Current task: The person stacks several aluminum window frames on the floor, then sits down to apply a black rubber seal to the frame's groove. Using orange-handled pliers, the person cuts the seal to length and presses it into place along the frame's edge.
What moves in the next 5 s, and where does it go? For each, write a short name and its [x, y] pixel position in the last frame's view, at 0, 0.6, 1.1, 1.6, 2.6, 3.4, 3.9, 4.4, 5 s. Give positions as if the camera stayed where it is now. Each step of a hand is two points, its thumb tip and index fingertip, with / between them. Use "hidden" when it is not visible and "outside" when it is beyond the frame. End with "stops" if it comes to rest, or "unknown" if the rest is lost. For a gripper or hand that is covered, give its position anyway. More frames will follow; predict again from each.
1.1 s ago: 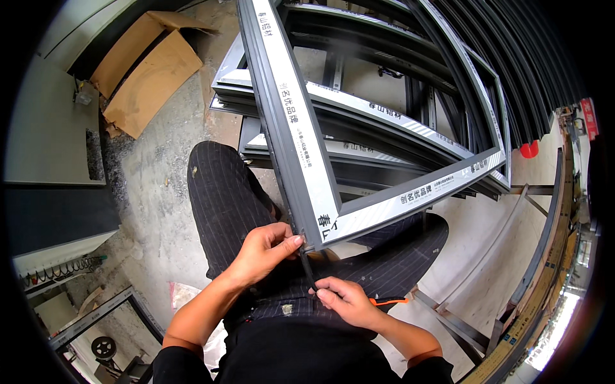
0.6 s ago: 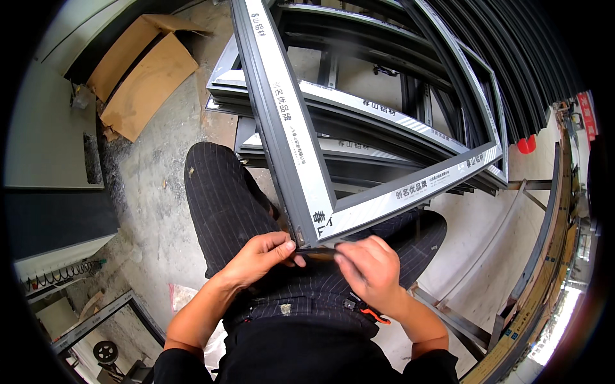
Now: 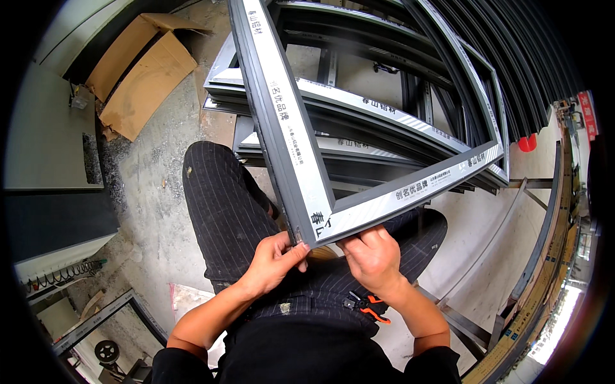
aluminum window frame with white film: [363, 104] [362, 103] [366, 102] [366, 101] [369, 71] [316, 64] [321, 75] [323, 78] [325, 78]
black rubber seal strip: [329, 244] [329, 244] [331, 242] [332, 241] [407, 211] [249, 208] [266, 200] [264, 198] [272, 200]
left hand: [308, 245]/[311, 248] [313, 249]/[313, 245] [315, 244]/[317, 242] [316, 241]/[327, 238] [288, 239]/[293, 236] [157, 137]/[163, 142] [168, 140]/[176, 148] [193, 152]/[205, 164] [258, 187]/[262, 202]
right hand: [347, 244]/[342, 234] [348, 245]/[342, 235] [348, 248]/[343, 233] [351, 246]/[345, 234] [452, 170]/[455, 170] [364, 263]/[364, 251] [411, 267]/[418, 260] [404, 267]/[406, 263] [398, 266]/[402, 261]

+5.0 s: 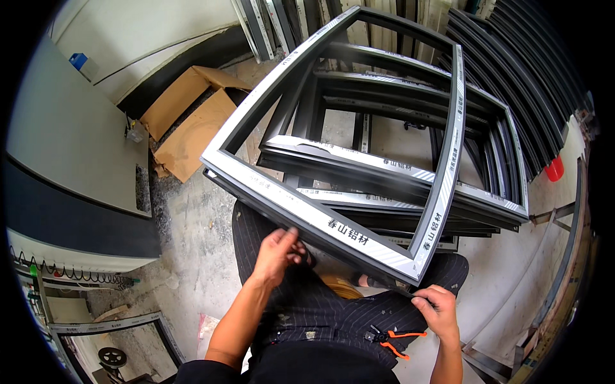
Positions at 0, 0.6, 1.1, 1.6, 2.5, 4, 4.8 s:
aluminum window frame with white film: [351, 144] [345, 146] [349, 148] [358, 145] [360, 147] [383, 141] [376, 157]
black rubber seal strip: [307, 242] [303, 243] [313, 252] [314, 247] [314, 248] [300, 253] [307, 300]
orange-handled pliers: [389, 340] [389, 340] [389, 340] [389, 340] [389, 340] [389, 340] [389, 326]
left hand: [298, 231]/[300, 243] [205, 174]/[210, 186] [350, 266]/[351, 281] [357, 269]/[358, 289] [283, 227]/[285, 239] [277, 176]/[297, 189] [297, 298]/[305, 301]
right hand: [414, 301]/[417, 297] [415, 298]/[418, 296] [414, 305]/[413, 305] [408, 300]/[415, 294] [408, 303]/[414, 298] [376, 217]/[386, 220] [396, 315]/[392, 307]

